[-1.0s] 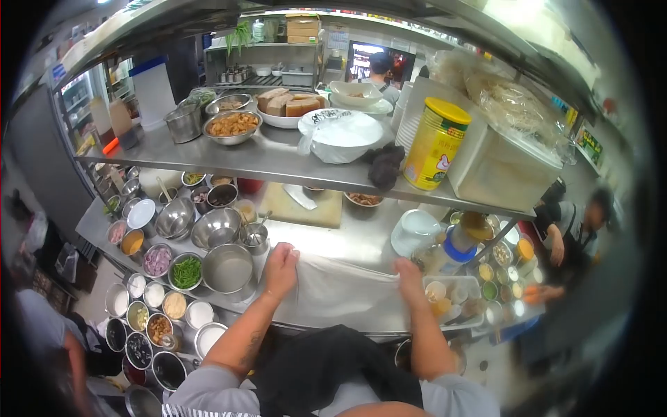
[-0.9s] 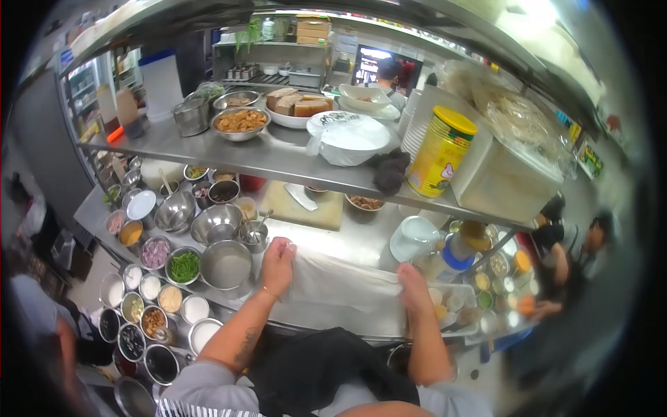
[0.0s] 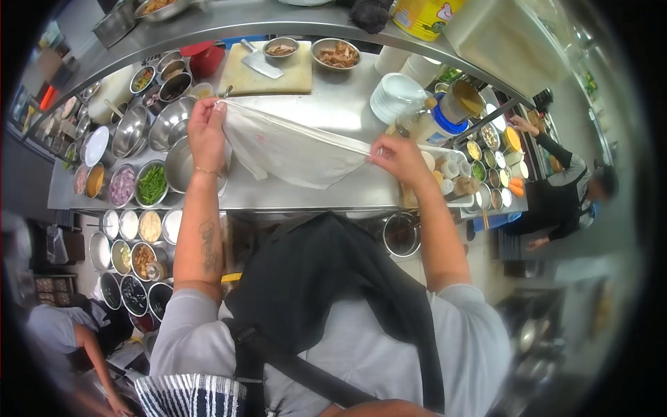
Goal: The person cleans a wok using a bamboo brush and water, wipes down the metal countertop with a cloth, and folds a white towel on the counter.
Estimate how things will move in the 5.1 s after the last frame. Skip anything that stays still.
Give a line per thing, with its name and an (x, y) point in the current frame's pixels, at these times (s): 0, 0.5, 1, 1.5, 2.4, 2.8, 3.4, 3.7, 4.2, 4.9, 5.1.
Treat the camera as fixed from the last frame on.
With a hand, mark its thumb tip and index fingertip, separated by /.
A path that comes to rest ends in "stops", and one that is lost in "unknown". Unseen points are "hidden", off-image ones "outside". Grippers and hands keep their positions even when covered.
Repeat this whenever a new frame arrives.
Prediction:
white towel: (295, 149) (297, 150) (322, 122) (322, 163) (318, 173) (318, 161) (319, 155) (318, 156) (317, 152) (321, 138) (329, 124)
left hand: (221, 104)/(222, 101) (219, 105)/(219, 103) (223, 97)/(228, 92) (248, 108)/(250, 105) (277, 192)/(278, 192) (280, 150)/(280, 149) (273, 137)/(272, 138) (274, 132)/(273, 132) (281, 170)/(280, 161) (276, 135)/(271, 135) (268, 99)/(263, 100)
right hand: (370, 159)/(376, 153) (376, 149)/(382, 148) (416, 127)/(411, 122) (394, 128)/(389, 126) (369, 200)/(369, 199) (351, 154)/(353, 150) (366, 149)/(366, 149) (358, 139)/(363, 139) (354, 172)/(356, 165) (366, 138)/(368, 137) (390, 105)/(389, 108)

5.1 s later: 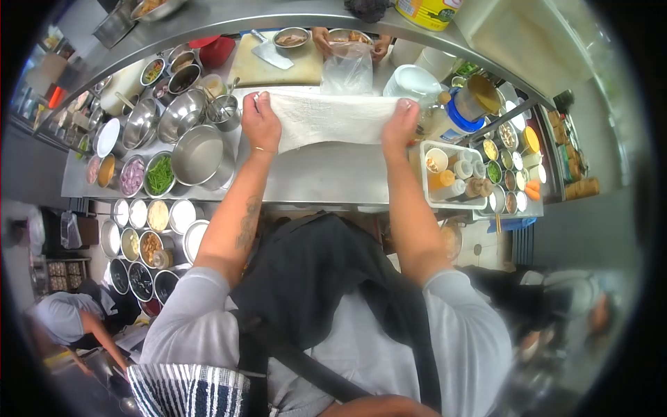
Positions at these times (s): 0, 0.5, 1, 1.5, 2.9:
white towel: (331, 119) (362, 177) (269, 140) (314, 93) (379, 172)
left hand: (267, 94)/(264, 95) (184, 76)/(198, 51) (293, 41)/(294, 34) (268, 143)/(272, 95) (291, 174)/(279, 153)
right hand: (398, 100)/(398, 102) (536, 98)/(506, 73) (337, 23)/(307, 27) (376, 38)/(349, 50) (367, 183)/(375, 157)

